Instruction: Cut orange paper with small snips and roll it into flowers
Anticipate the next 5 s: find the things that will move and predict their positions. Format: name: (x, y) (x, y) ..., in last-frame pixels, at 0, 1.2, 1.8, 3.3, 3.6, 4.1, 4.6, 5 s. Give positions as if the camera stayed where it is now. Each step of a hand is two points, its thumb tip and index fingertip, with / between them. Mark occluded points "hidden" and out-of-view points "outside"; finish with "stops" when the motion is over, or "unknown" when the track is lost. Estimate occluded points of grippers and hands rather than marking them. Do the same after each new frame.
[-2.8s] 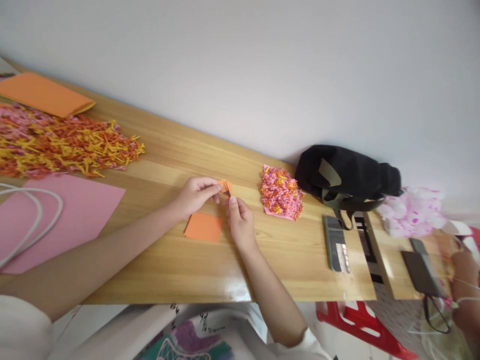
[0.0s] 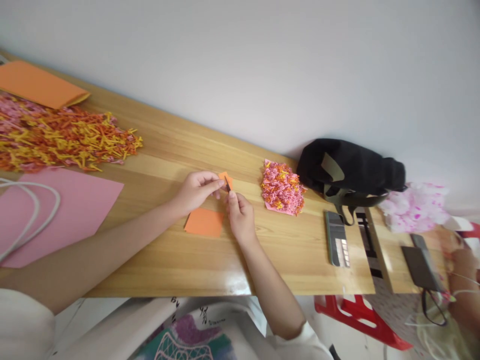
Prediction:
small thread snips: (229, 189) (228, 189) (227, 189) (251, 194) (246, 193) (230, 196) stops
left hand: (226, 182)/(224, 190) (225, 182)/(224, 188) (225, 182)/(222, 190) (227, 195)/(224, 205) (230, 192)/(224, 202) (225, 185)/(217, 196) (225, 191)/(219, 198) (225, 191)/(218, 197)
right hand: (231, 191)/(225, 205) (232, 191)/(225, 206) (230, 192)/(226, 207) (236, 190)/(234, 194) (234, 189)/(232, 194) (235, 188)/(225, 208) (234, 193)/(228, 212) (234, 193)/(227, 213)

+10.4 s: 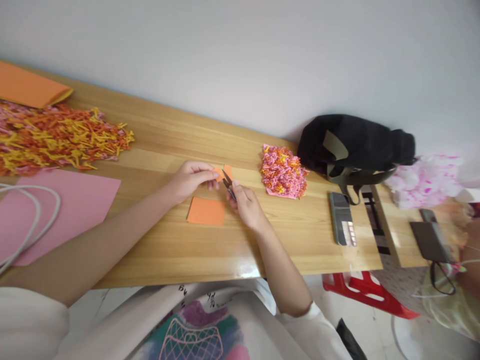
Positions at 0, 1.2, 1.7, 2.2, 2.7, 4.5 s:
small thread snips: (229, 186) (228, 184) (228, 183) (246, 176) (244, 174) (239, 173)
small orange paper piece: (223, 173) (224, 174) (225, 174) (223, 176) (209, 181) (222, 183)
left hand: (220, 177)/(218, 185) (222, 179)/(218, 187) (222, 179)/(218, 187) (224, 180)/(218, 182) (211, 183)/(207, 178) (223, 181)/(213, 191)
right hand: (233, 177)/(228, 201) (230, 180)/(230, 202) (230, 180)/(226, 200) (244, 177)/(243, 180) (245, 181)/(245, 177) (238, 171)/(231, 187)

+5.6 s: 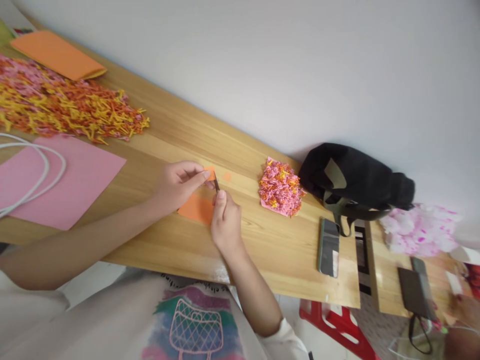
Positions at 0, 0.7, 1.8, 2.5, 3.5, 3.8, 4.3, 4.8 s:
right hand: (223, 190)/(211, 206) (221, 188)/(205, 200) (221, 189)/(207, 201) (221, 190)/(209, 205) (219, 189)/(207, 198) (221, 190)/(209, 204) (220, 189)/(208, 201) (221, 189)/(206, 196)

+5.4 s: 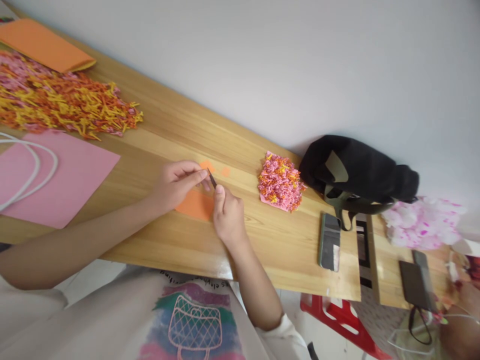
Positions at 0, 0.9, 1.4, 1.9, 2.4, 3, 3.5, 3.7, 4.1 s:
small thread snips: (213, 181) (214, 181) (215, 181) (221, 183) (236, 184) (245, 182) (220, 187) stops
small orange paper piece: (206, 168) (208, 166) (208, 167) (206, 164) (216, 183) (218, 181) (210, 172) stops
left hand: (210, 173)/(209, 184) (209, 173)/(210, 185) (209, 174)/(211, 184) (209, 170)/(212, 178) (216, 190)/(211, 198) (219, 184)/(212, 196) (211, 173)/(207, 184) stops
right hand: (219, 184)/(207, 197) (220, 184)/(206, 199) (219, 184)/(206, 191) (228, 181)/(218, 204) (214, 186)/(213, 185) (235, 171)/(225, 185) (228, 181)/(215, 201) (227, 182)/(216, 203) (226, 181)/(218, 204)

